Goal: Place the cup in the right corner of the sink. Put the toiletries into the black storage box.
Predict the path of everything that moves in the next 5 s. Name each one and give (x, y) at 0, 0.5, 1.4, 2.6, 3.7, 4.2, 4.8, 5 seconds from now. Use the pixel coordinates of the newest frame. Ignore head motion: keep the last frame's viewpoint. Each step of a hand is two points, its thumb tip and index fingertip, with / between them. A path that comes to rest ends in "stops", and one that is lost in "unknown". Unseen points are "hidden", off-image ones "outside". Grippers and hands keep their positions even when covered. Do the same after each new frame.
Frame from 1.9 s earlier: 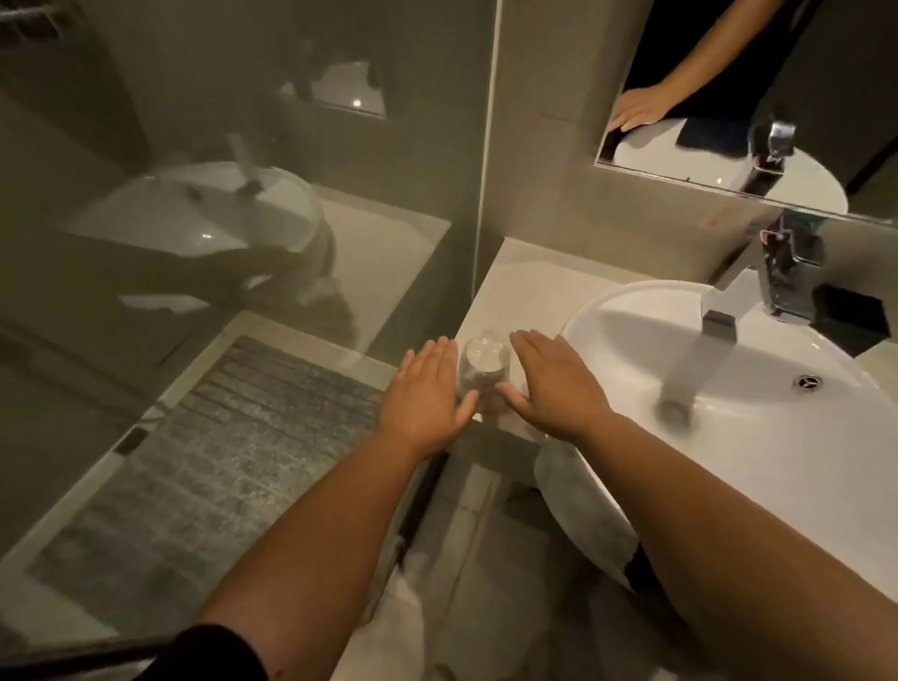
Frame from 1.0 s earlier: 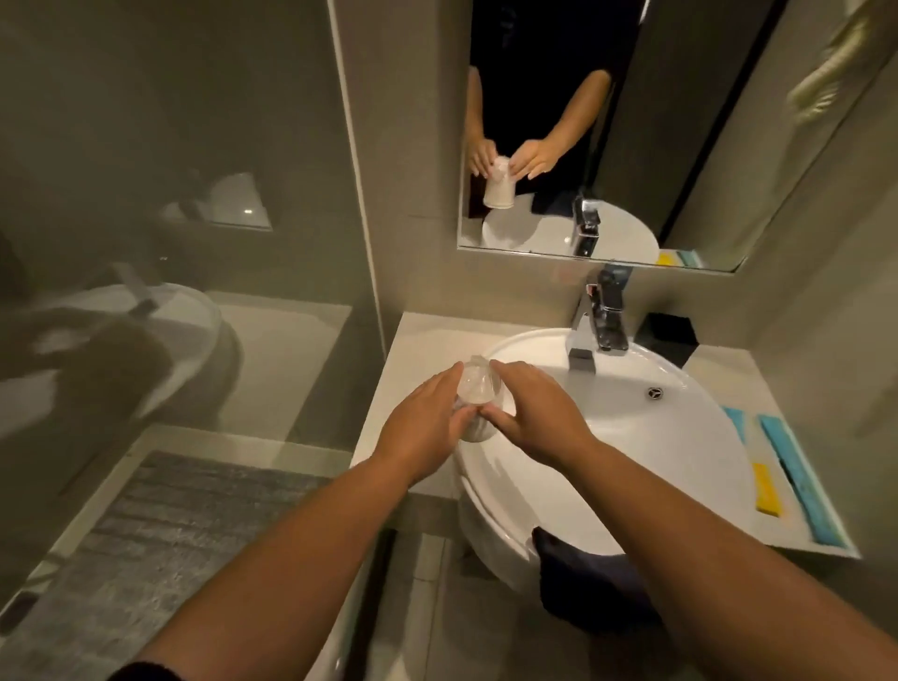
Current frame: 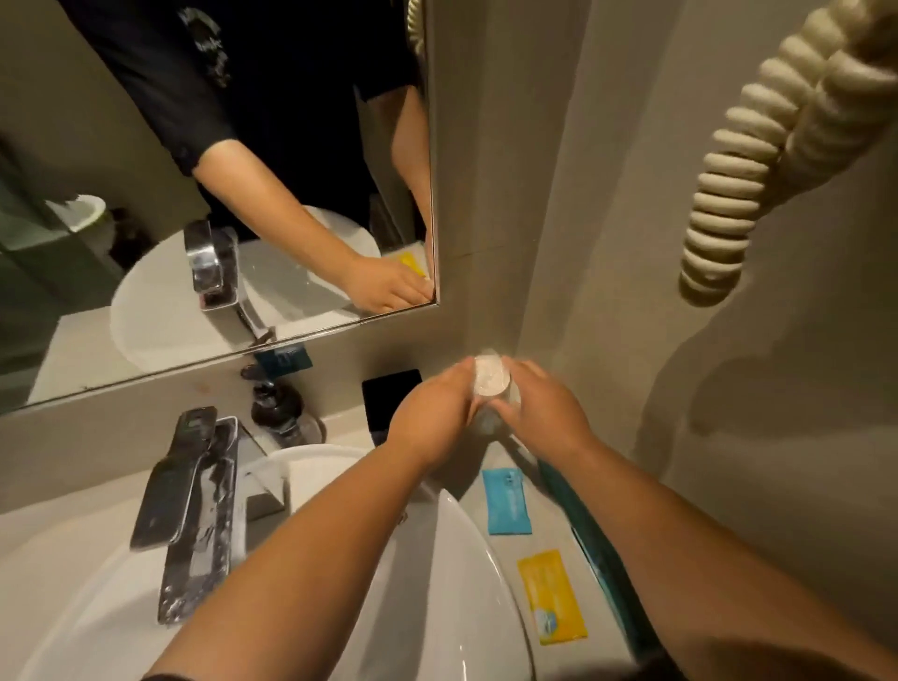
small blue sachet: (507, 501) (507, 501) (498, 494) (526, 485) (391, 411) stops
small yellow sachet: (551, 595) (551, 595) (551, 595) (526, 436) (390, 392) stops
long teal toothbrush packet: (592, 548) (592, 548) (592, 548) (592, 548) hidden (556, 502) stops
left hand: (490, 391)/(486, 374) (469, 376)/(474, 350) (375, 504)/(350, 472) (381, 502)/(356, 466) stops
right hand: (487, 396)/(493, 356) (488, 387)/(502, 347) (496, 488)/(508, 478) (529, 462)/(520, 451) (401, 382)/(404, 379) (574, 489)/(579, 500) (577, 533)/(589, 515) (589, 531)/(590, 519)

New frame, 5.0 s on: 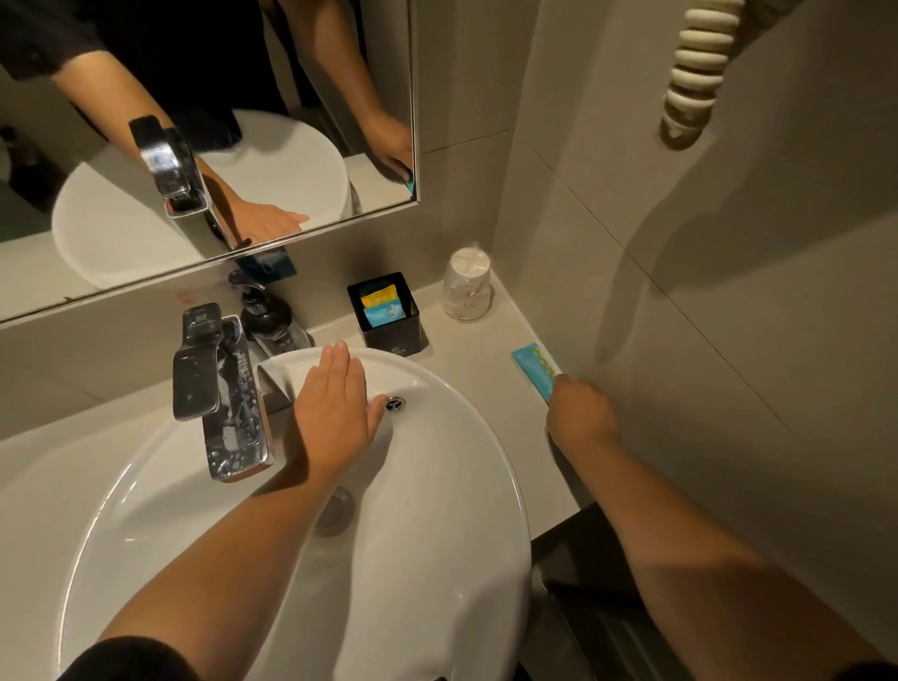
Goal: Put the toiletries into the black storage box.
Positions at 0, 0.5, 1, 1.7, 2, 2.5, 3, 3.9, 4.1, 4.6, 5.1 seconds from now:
long teal toothbrush packet: (542, 378) (554, 397) (379, 233) (355, 234) stops
long white packet with black label: hidden hidden hidden (547, 400) (558, 409) (536, 335) (369, 253) (371, 284) stops
left hand: (380, 392)/(348, 366) (380, 395)/(349, 366) (383, 396)/(353, 367) (378, 395)/(349, 367) (380, 395)/(351, 367) (381, 398)/(352, 368) (381, 397)/(351, 365) (382, 397)/(352, 365) (381, 393)/(354, 363) (362, 475)/(351, 442) outside/(316, 650)
right hand: (562, 402)/(562, 394) (549, 382)/(563, 386) (379, 240)/(388, 237) (551, 384)/(560, 393) (565, 427)/(575, 427) (534, 362)/(548, 378) (375, 276)/(382, 292) (406, 298)/(404, 288) (412, 309)/(414, 292) (422, 455)/(424, 410) (417, 660)/(412, 566)

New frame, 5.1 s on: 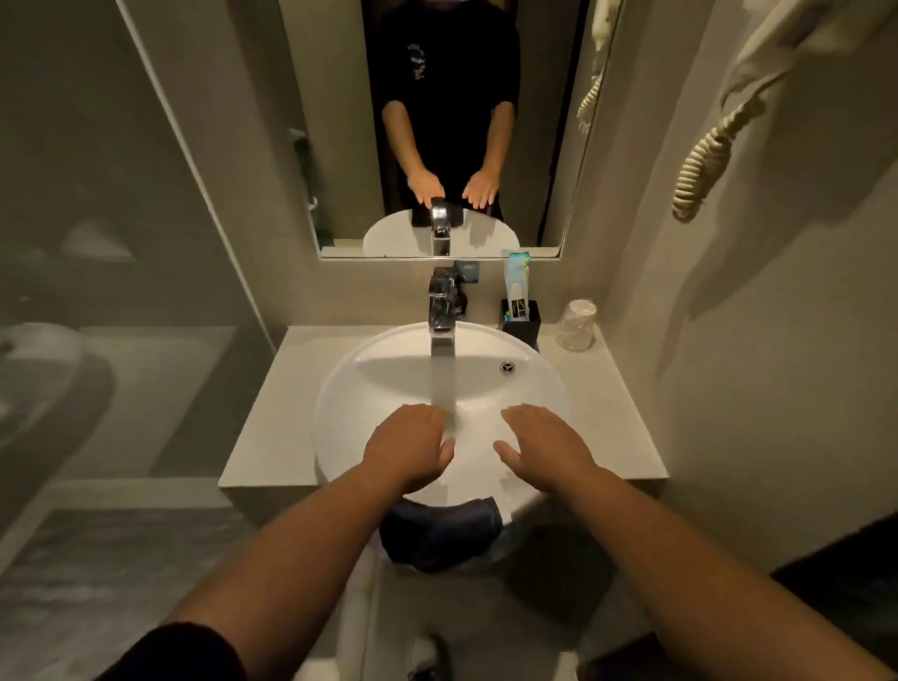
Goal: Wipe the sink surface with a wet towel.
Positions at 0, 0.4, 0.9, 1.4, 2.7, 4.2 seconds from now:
dark navy towel: (441, 534) (451, 537) (454, 534) (390, 474) (316, 351) (245, 400)
left hand: (452, 437)/(445, 420) (437, 537)/(423, 514) (441, 545)/(433, 533) (373, 490)/(379, 477) (291, 352)/(302, 337) (226, 370)/(237, 370)
right hand: (492, 442)/(501, 411) (466, 561)/(467, 522) (458, 544)/(454, 530) (407, 478)/(397, 466) (376, 379)/(384, 346) (381, 388)/(381, 350)

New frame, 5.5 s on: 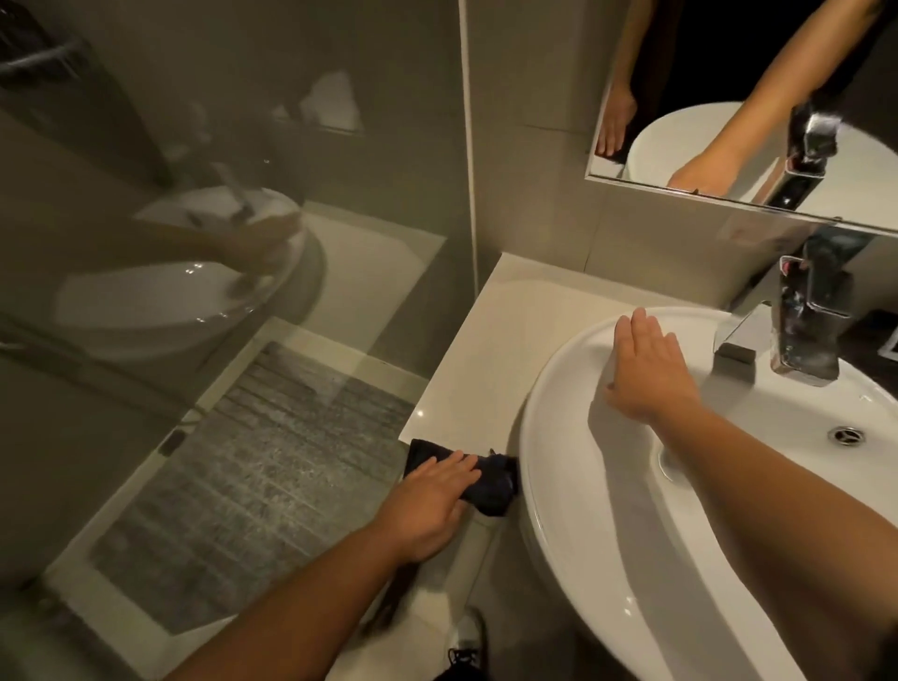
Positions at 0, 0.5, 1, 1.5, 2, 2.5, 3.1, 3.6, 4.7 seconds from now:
dark navy towel: (474, 477) (461, 379) (636, 307) (548, 335) (476, 464) (569, 596) outside outside outside
left hand: (464, 493)/(482, 458) (452, 360)/(464, 358) (611, 313)/(639, 304) (552, 360)/(573, 334) (482, 501)/(495, 462) (543, 640)/(567, 586) outside outside (660, 620)/(635, 621)
right hand: (612, 382)/(629, 318) (610, 386)/(627, 325) (608, 380)/(629, 325) (614, 385)/(628, 327) (603, 394)/(622, 341) (593, 557)/(553, 587) outside outside outside

